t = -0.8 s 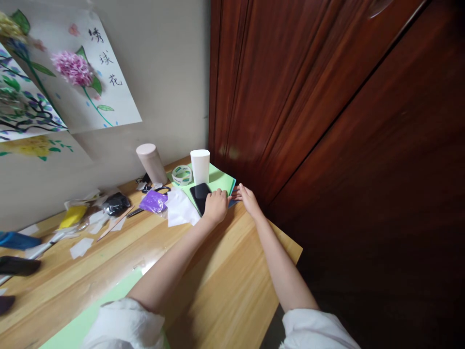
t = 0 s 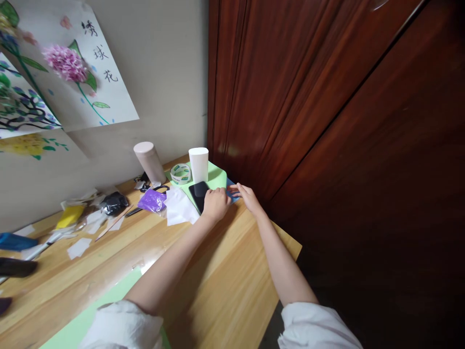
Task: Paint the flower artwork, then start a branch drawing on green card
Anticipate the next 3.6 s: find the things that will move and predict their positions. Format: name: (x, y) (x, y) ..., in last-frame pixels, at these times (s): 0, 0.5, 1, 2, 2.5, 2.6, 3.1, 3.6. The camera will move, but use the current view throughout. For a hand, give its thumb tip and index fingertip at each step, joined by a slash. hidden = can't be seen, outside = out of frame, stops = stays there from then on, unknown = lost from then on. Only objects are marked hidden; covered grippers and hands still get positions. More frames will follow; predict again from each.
left hand: (229, 196)/(224, 195) (224, 195)/(222, 196) (226, 184)/(223, 192) unknown
right hand: (238, 183)/(229, 187) (241, 182)/(233, 184) (230, 190)/(223, 182) (240, 187)/(236, 185) (242, 183)/(239, 194) (237, 188)/(237, 196) (233, 195)/(228, 196) (243, 192)/(242, 198)

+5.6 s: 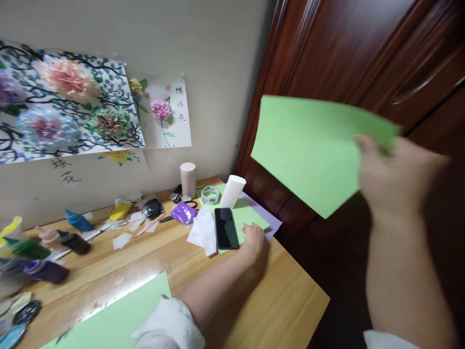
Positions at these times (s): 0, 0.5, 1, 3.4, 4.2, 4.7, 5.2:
light green card sheet: hidden (188, 264) (148, 313) stops
stack of colored paper with green top sheet: (242, 215) (240, 221) (237, 228) (251, 213) (248, 221) (253, 223) (253, 223)
white tissue: (203, 231) (203, 231) (203, 231) (203, 231) (203, 231) (206, 223) (224, 212)
left hand: (262, 236)/(259, 228) outside outside unknown

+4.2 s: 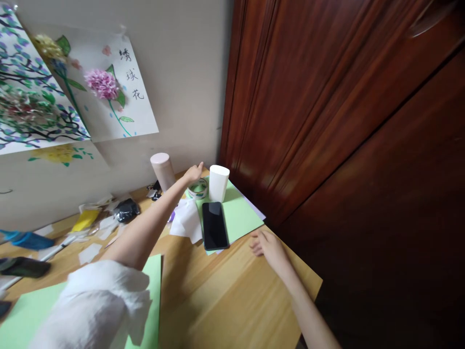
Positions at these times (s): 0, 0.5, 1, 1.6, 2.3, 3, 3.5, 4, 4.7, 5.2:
light green card sheet: (47, 310) (47, 310) (47, 310) (47, 310) (47, 310) (47, 310) (47, 310) (47, 310) (47, 310) outside
stack of colored paper with green top sheet: (232, 214) (231, 220) (231, 220) (231, 220) (231, 220) (231, 220) (231, 220) (223, 213) (229, 210) (229, 210)
black smartphone: (214, 225) (211, 218) (219, 221) (223, 226) (221, 223) (230, 216) stops
white tissue: (187, 220) (189, 220) (208, 205) (219, 213) (204, 211) (206, 225) (215, 240) (221, 245) (192, 243) (186, 253)
left hand: (206, 168)/(202, 166) (194, 237)/(192, 222) (202, 219)/(208, 209) (219, 233)/(225, 216) (201, 225)/(207, 210) (197, 243)/(207, 225) (209, 258)/(204, 226) (215, 247)/(205, 228) (175, 244)/(171, 241) outside
right hand: (250, 232)/(250, 236) (203, 233)/(219, 211) (219, 241)/(227, 209) (224, 246)/(238, 214) (224, 245)/(231, 220) (240, 233)/(237, 209) (245, 209)/(248, 196) (247, 208)/(245, 204) (199, 262)/(189, 242) (200, 265)/(192, 254)

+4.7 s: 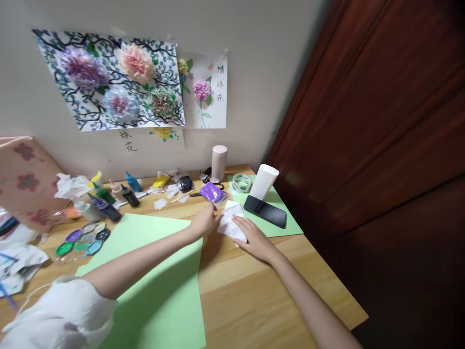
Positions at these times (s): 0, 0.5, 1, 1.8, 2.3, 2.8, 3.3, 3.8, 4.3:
light green card sheet: (149, 281) (149, 278) (153, 286) (131, 275) stops
blue paint bottle: (134, 182) (134, 182) (134, 182) (134, 182) (134, 182) (134, 182) (139, 174) (72, 237) (64, 240)
left hand: (220, 215)/(216, 213) (98, 283)/(79, 277) (96, 296)/(83, 291) (59, 284)/(68, 275) (65, 277)/(74, 280) (68, 283)/(74, 277) (45, 288)/(57, 282) (61, 254)/(73, 235) (67, 247)/(82, 233)
right hand: (236, 237)/(231, 219) (239, 237)/(234, 226) (210, 256)/(211, 243) unknown

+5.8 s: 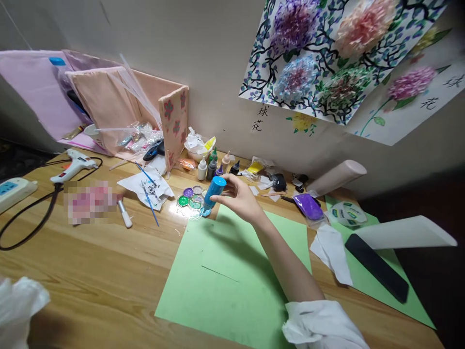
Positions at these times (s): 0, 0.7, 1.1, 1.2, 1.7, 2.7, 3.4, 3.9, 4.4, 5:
right hand: (211, 198)/(216, 183) (212, 200)/(216, 186) (210, 199)/(209, 187) (212, 198)/(210, 187) (204, 203)/(210, 191) (214, 202)/(212, 200) (213, 202)/(213, 202) (212, 201)/(212, 202) (213, 202)/(214, 204) (212, 202)/(216, 204)

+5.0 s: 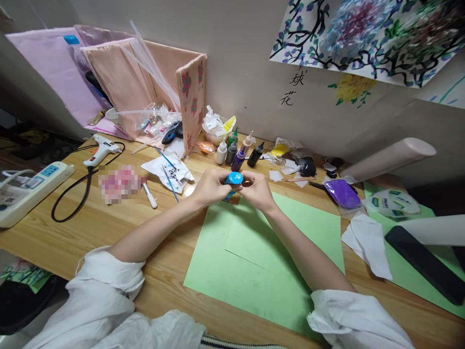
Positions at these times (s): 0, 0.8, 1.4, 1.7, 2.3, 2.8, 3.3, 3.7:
blue paint bottle: (234, 183) (234, 182) (232, 182) (232, 181) (253, 163) (235, 165) (236, 168) (239, 169)
left hand: (235, 185)/(236, 187) (236, 185)/(237, 186) (236, 183)/(237, 184) (239, 184)/(241, 179) (243, 182)/(245, 159) (237, 169)/(235, 169) (236, 170)/(236, 172) (238, 172)/(241, 163)
right hand: (235, 186)/(239, 188) (235, 186)/(239, 187) (234, 184)/(237, 185) (232, 183)/(233, 182) (260, 157)/(252, 159) (234, 179)/(235, 169) (233, 179)/(236, 178) (239, 179)/(238, 168)

